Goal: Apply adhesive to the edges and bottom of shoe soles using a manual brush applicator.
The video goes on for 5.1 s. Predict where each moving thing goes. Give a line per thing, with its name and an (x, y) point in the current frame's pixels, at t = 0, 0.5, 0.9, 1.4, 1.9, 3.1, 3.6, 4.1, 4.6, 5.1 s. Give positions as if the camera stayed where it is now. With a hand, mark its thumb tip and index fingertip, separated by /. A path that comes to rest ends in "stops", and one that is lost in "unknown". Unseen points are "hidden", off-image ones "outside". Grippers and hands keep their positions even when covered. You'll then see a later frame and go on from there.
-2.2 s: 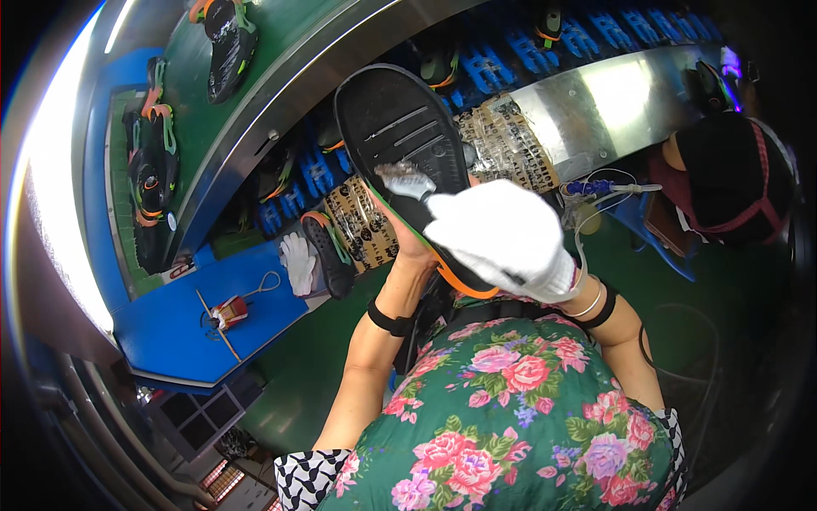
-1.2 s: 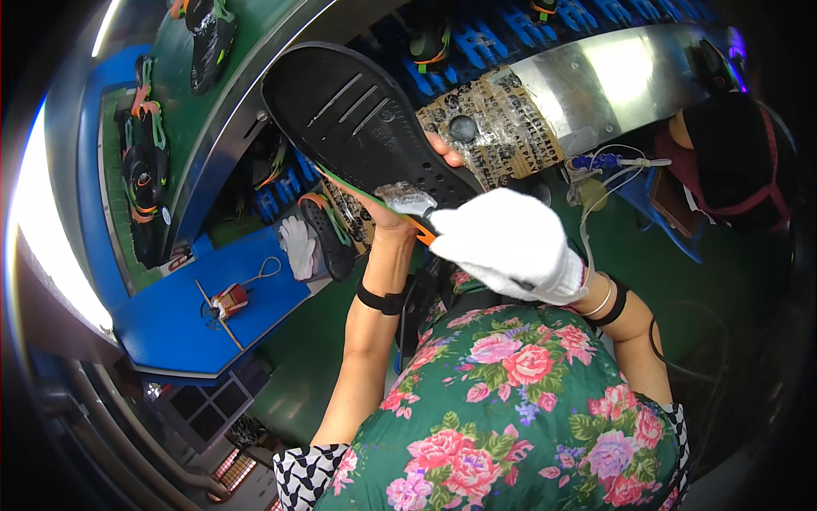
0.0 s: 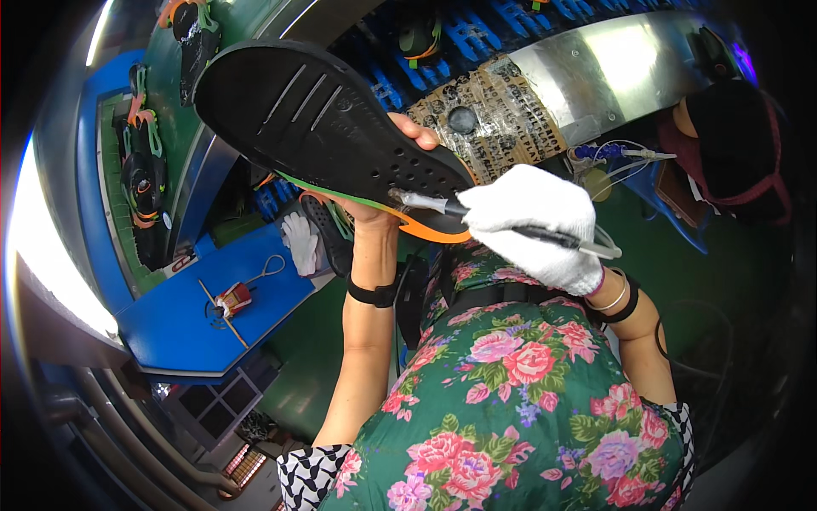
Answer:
black shoe sole with orange and green trim: (329, 134) (315, 129) (308, 126) (301, 117) (305, 112) (293, 130) (291, 134) (288, 144) (291, 136) (388, 99)
adhesive brush applicator with tube: (492, 220) (497, 224) (502, 217) (497, 229) (480, 245) (491, 254) (474, 268) (496, 257) (504, 252) (493, 235)
left hand: (297, 174)/(401, 123) (273, 186)/(382, 119) (266, 183)/(387, 115) (301, 157)/(399, 117) (266, 168)/(397, 100) (276, 207)/(387, 113) (273, 211)/(393, 120) (282, 178)/(392, 127) (264, 205)/(391, 123) (280, 120)/(431, 55)
right hand: (479, 231)/(478, 218) (481, 235)/(476, 219) (489, 230)/(485, 213) (492, 241)/(488, 222) (478, 263)/(467, 254) (490, 277)/(472, 274) (487, 289)/(464, 288) (494, 273)/(479, 269) (494, 261)/(484, 251) (492, 249)/(484, 240)

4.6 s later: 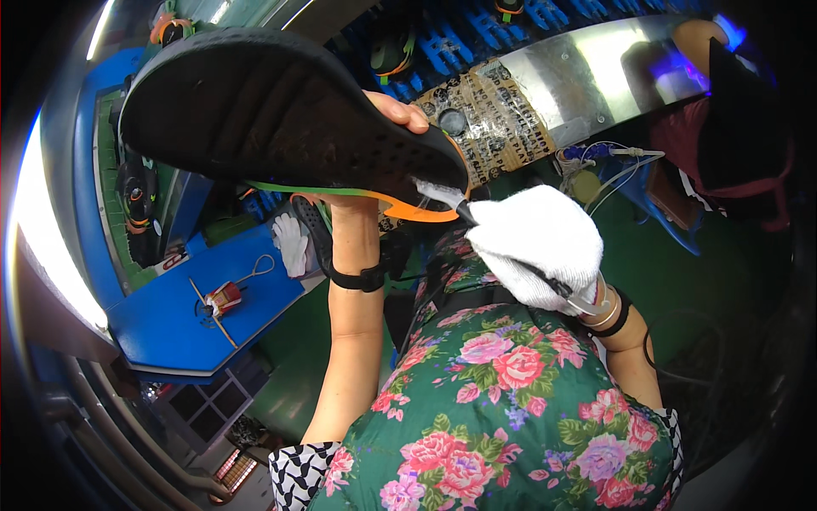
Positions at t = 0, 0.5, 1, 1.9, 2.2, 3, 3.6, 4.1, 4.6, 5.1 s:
black shoe sole with orange and green trim: (287, 121) (380, 92) (444, 93) (444, 152) (446, 158) (453, 158) (440, 148) (409, 99) (382, 74) (361, 72)
adhesive brush applicator with tube: (492, 238) (480, 223) (494, 245) (525, 170) (530, 203) (473, 136) (490, 173) (465, 164) (486, 165) (471, 198)
left hand: (257, 188)/(382, 111) (276, 111)/(422, 51) (335, 71)/(470, 69) (423, 149)/(460, 137) (403, 170)/(438, 155) (403, 166)/(476, 145) (391, 158)/(451, 137) (364, 114)/(438, 82) (341, 89)/(410, 41) (326, 95)/(413, 36)
right hand: (482, 248)/(471, 236) (479, 237)/(471, 227) (485, 258)/(472, 247) (500, 174)/(495, 158) (499, 206)/(494, 190) (488, 181)/(464, 149) (475, 185)/(467, 164) (455, 187)/(445, 163) (472, 188)/(468, 172) (472, 210)/(462, 197)

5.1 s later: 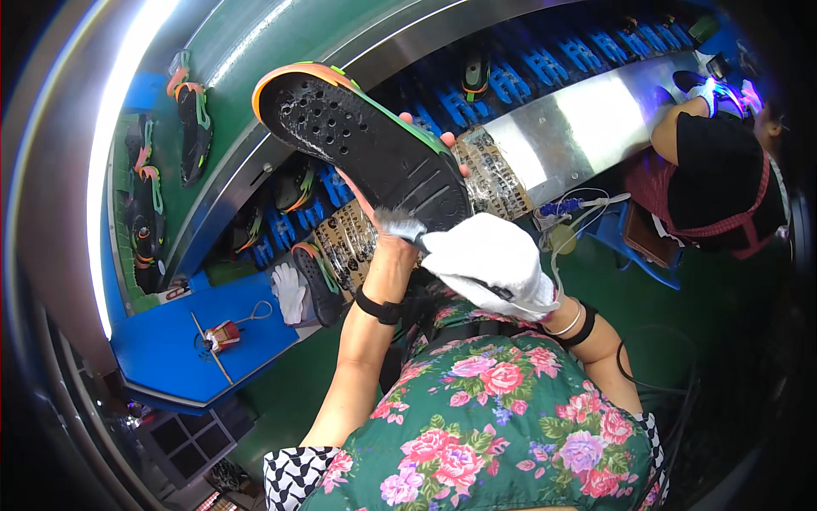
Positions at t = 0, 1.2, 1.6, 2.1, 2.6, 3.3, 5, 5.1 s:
black shoe sole with orange and green trim: (364, 147) (427, 159) (461, 147) (477, 172) (465, 154) (454, 187) (262, 50) (262, 50)
adhesive brush applicator with tube: (449, 258) (462, 255) (461, 255) (461, 277) (466, 269) (497, 132) (542, 205) (544, 205)
left hand: (334, 165)/(406, 117) (357, 154)/(443, 138) (364, 154)/(426, 145) (401, 161)/(434, 163) (387, 156)/(430, 152) (404, 187)/(459, 179) outside outside
right hand: (450, 267)/(442, 257) (462, 271)/(451, 263) (465, 279)/(450, 269) (472, 295)/(446, 285) (462, 279)/(452, 266) (500, 156)/(494, 140) (539, 208)/(534, 195) (541, 209)/(536, 196)

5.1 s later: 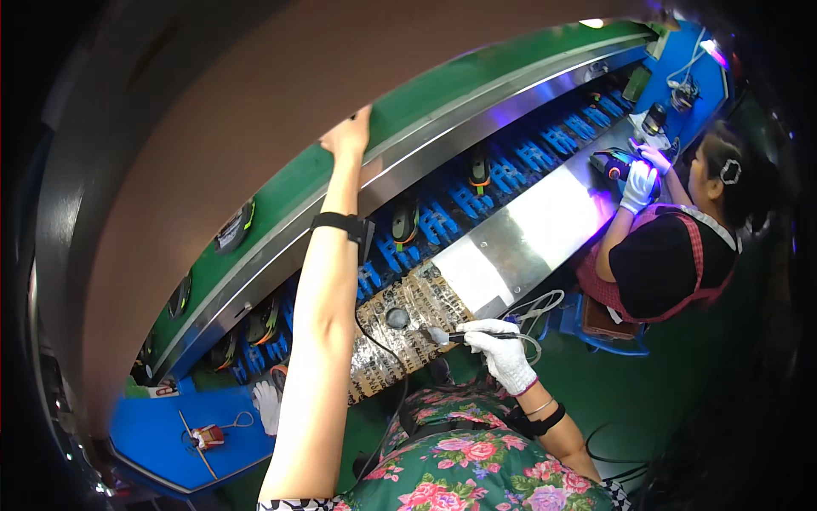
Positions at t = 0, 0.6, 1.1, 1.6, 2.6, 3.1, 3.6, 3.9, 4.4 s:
black shoe sole with orange and green trim: hidden (326, 275) (418, 341) (421, 341) (410, 339) (395, 329) (384, 322) (373, 314) (367, 314)
adhesive brush applicator with tube: (472, 335) (481, 334) (453, 347) (416, 365) (430, 376) (444, 388) (429, 388) (435, 386) (453, 376)
left hand: (370, 99)/(337, 100) (332, 292)/(322, 273) (363, 345)/(413, 321) (366, 361)/(415, 332) (379, 358)/(427, 345) (349, 351)/(407, 322) (345, 340)/(425, 325) (323, 338)/(403, 305) (321, 337)/(401, 305)
right hand: (470, 339)/(465, 328) (486, 337)/(479, 325) (446, 355)/(448, 349) (426, 374)/(419, 360) (434, 395)/(424, 381) (441, 397)/(430, 384) (431, 402)/(422, 395) (437, 396)/(430, 390) (445, 387)/(443, 379)

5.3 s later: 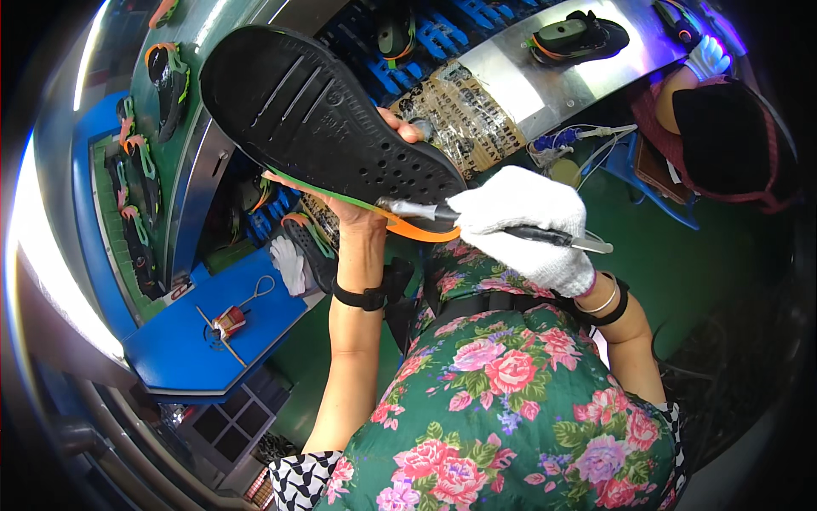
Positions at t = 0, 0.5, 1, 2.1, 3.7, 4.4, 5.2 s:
black shoe sole with orange and green trim: (325, 132) (336, 123) (338, 123) (338, 106) (346, 111) stops
adhesive brush applicator with tube: (483, 222) (478, 238) (493, 234) (474, 243) (491, 248) (515, 235) (507, 242)
left hand: (261, 192)/(368, 111) (269, 182)/(388, 110) (267, 179)/(380, 100) (281, 160)/(398, 95) (320, 156)/(426, 104) (350, 167)/(420, 106) (311, 164)/(420, 104)
right hand: (469, 235)/(469, 226) (476, 250)/(473, 234) (486, 239)/(484, 225) (478, 268)/(462, 260) (504, 279)/(483, 268) (513, 260)/(506, 248) (506, 260)/(494, 253)

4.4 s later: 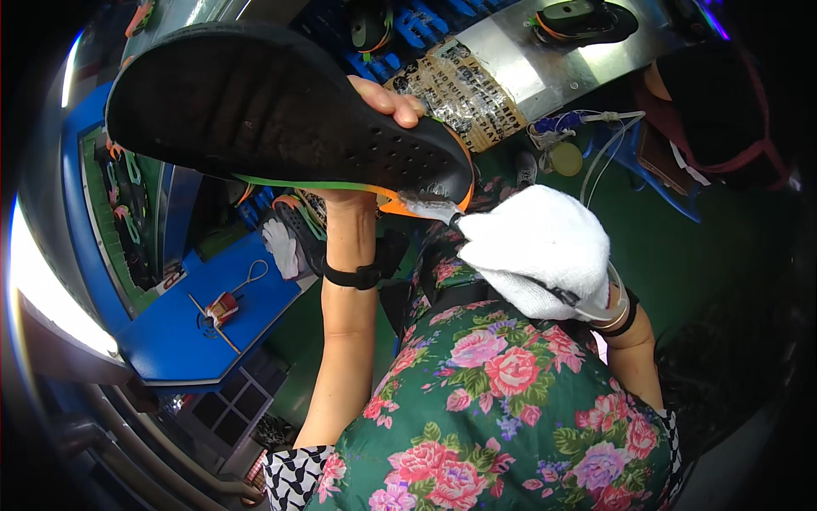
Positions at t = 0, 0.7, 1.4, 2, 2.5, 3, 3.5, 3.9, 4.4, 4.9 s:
black shoe sole with orange and green trim: (283, 115) (293, 110) (319, 101) (370, 97) (418, 99) (408, 113) (417, 126) (410, 118) (442, 115) (398, 98)
adhesive brush applicator with tube: (483, 240) (474, 247) (493, 244) (474, 251) (475, 221) (500, 185) (517, 164) (502, 141) (452, 114) (473, 84)
left hand: (296, 174)/(374, 100) (263, 171)/(376, 96) (265, 150)/(389, 96) (277, 115)/(407, 71) (307, 82)/(438, 66) (340, 88)/(429, 91) (393, 139)/(423, 123) (340, 152)/(405, 116) (385, 132)/(464, 110) (348, 110)/(434, 76)
right hand: (482, 265)/(468, 258) (475, 265)/(456, 261) (483, 249)/(475, 238) (471, 260)/(459, 254) (468, 244)/(453, 232) (471, 206)/(470, 193) (475, 163)/(467, 147) (482, 148)/(479, 122) (453, 128)/(424, 93) (460, 120)/(448, 93)

